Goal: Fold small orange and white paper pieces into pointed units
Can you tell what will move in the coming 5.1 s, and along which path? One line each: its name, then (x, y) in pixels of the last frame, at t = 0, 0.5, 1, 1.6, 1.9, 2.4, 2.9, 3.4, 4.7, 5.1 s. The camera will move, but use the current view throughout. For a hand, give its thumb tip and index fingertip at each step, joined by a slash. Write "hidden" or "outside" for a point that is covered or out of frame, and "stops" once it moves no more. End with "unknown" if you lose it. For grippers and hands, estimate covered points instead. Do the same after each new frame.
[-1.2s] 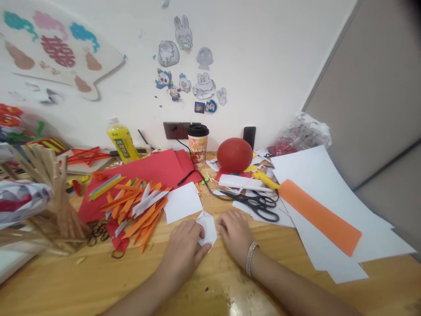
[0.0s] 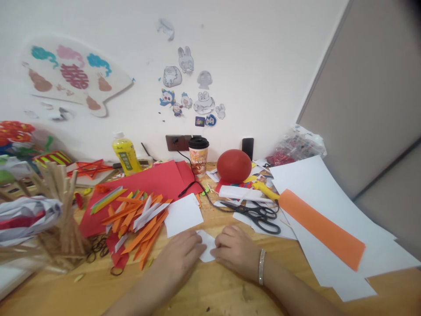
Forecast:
left hand: (198, 252)/(205, 253) (187, 253)/(195, 247) (197, 250)/(193, 260) (195, 243)/(195, 254) (194, 245)/(197, 248) (179, 265)/(192, 253) (191, 252)/(189, 237) (196, 257)/(197, 258) (197, 251)/(198, 257) (194, 251)/(195, 262)
right hand: (213, 254)/(212, 256) (216, 251)/(213, 251) (215, 247)/(218, 250) (216, 243)/(221, 246) (216, 241)/(221, 245) (217, 240)/(221, 240) (208, 267)/(206, 255) (213, 253)/(214, 261) (219, 245)/(218, 251) (218, 249)/(220, 253)

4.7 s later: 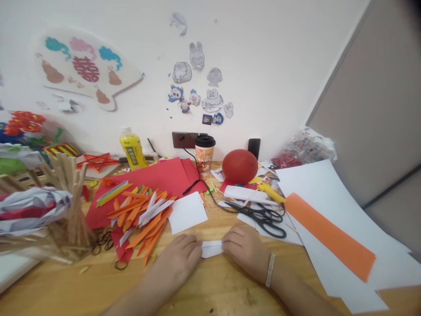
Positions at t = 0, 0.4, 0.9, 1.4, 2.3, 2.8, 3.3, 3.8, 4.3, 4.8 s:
white paper piece with pointed ends: (212, 248) (212, 246) (211, 243) (212, 243) (211, 243) (212, 243) (211, 243) (211, 244) (212, 243) (213, 238)
left hand: (201, 251)/(201, 256) (198, 250)/(199, 261) (197, 246)/(199, 255) (197, 247)/(199, 254) (190, 261)/(200, 254) (202, 253)/(209, 249) (201, 251)/(204, 258) (201, 241)/(202, 248) (195, 289)/(201, 253) (192, 249)/(197, 245)
right hand: (223, 246)/(222, 252) (222, 250)/(224, 254) (223, 242)/(226, 248) (222, 246)/(225, 245) (222, 243)/(225, 243) (218, 245)/(219, 246) (219, 244)/(219, 249) (219, 238)/(221, 238) (222, 236)/(220, 232) (227, 234)/(224, 236)

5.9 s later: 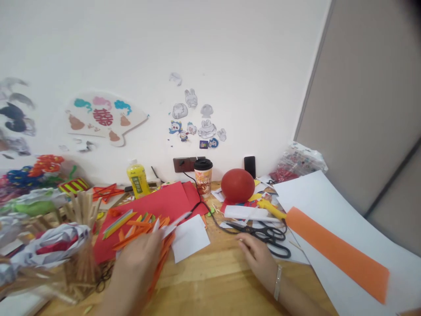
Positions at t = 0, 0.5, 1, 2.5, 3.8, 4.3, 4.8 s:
small white paper piece: (191, 238) (191, 238) (192, 235) (212, 281) (222, 283) (220, 280) (212, 284)
left hand: (159, 245)/(161, 244) (177, 247)/(180, 236) (178, 258)/(194, 247) outside/(225, 306) outside/(217, 305) outside/(212, 298) (215, 294)/(221, 291)
right hand: (239, 242)/(232, 242) (236, 252)/(228, 254) (234, 254)/(229, 262) (227, 276)/(221, 281) (233, 283)/(225, 269) (241, 275)/(233, 269) (224, 292)/(220, 288)

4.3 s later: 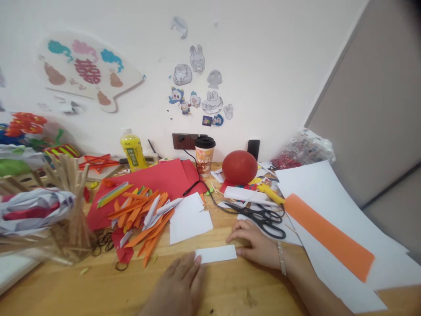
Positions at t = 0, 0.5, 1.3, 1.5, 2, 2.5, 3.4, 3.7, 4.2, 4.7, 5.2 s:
small white paper piece: (216, 254) (208, 257) (214, 253) (216, 253) (215, 247) (215, 246) (216, 246) (218, 241) (218, 257) (214, 250) (214, 246)
left hand: (191, 283)/(206, 268) (211, 265)/(216, 263) (212, 273)/(211, 281) (215, 271)/(215, 279) (214, 260)/(214, 268) (214, 258)/(214, 263) (207, 251)/(208, 242) (198, 248)/(209, 248) (208, 269)/(219, 274) (217, 265)/(212, 271) (212, 254)/(211, 264)
right hand: (236, 250)/(229, 244) (218, 264)/(216, 260) (222, 266)/(219, 266) (220, 273)/(222, 270) (223, 261)/(225, 263) (221, 260)/(224, 259) (221, 270)/(218, 251) (236, 253)/(228, 238) (231, 247)/(226, 246) (217, 266)/(222, 265) (219, 256)/(221, 256)

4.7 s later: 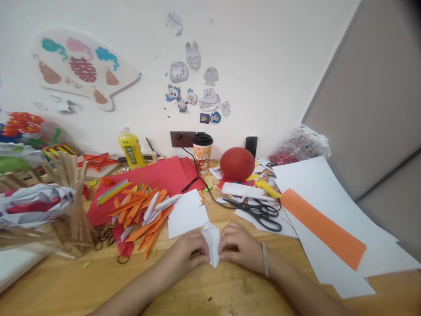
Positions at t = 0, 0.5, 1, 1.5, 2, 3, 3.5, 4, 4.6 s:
small white paper piece: (212, 243) (212, 239) (211, 236) (211, 238) (212, 236) (209, 234) (211, 236) stops
left hand: (215, 257)/(210, 263) (210, 247)/(209, 256) (209, 246)/(206, 249) (209, 247)/(206, 249) (206, 248)/(207, 251) (203, 252)/(203, 257) (204, 248)/(199, 256) (201, 240)/(200, 246) (198, 243)/(194, 245)
right hand: (215, 258)/(219, 257) (217, 249)/(219, 249) (213, 259)/(216, 246) (222, 241)/(217, 239) (219, 248)/(217, 241) (220, 235)/(219, 233) (220, 238)/(224, 241) (222, 239)/(226, 242) (226, 240)/(225, 235)

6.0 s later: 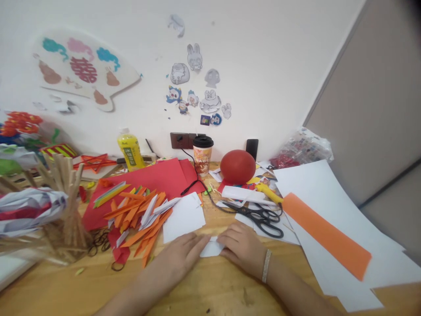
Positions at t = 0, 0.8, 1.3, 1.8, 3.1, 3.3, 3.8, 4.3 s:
left hand: (193, 252)/(209, 238) (198, 244)/(198, 253) (197, 243)/(196, 249) (198, 244)/(202, 243) (211, 274)/(214, 249) (194, 278)/(200, 252) (193, 245)/(193, 253) (199, 245)/(199, 254)
right hand: (218, 248)/(218, 246) (221, 243)/(223, 246) (220, 243)/(225, 245) (226, 239)/(225, 239) (220, 236)/(226, 239) (222, 237)/(227, 239) (218, 242)/(219, 242) (216, 243)/(217, 246)

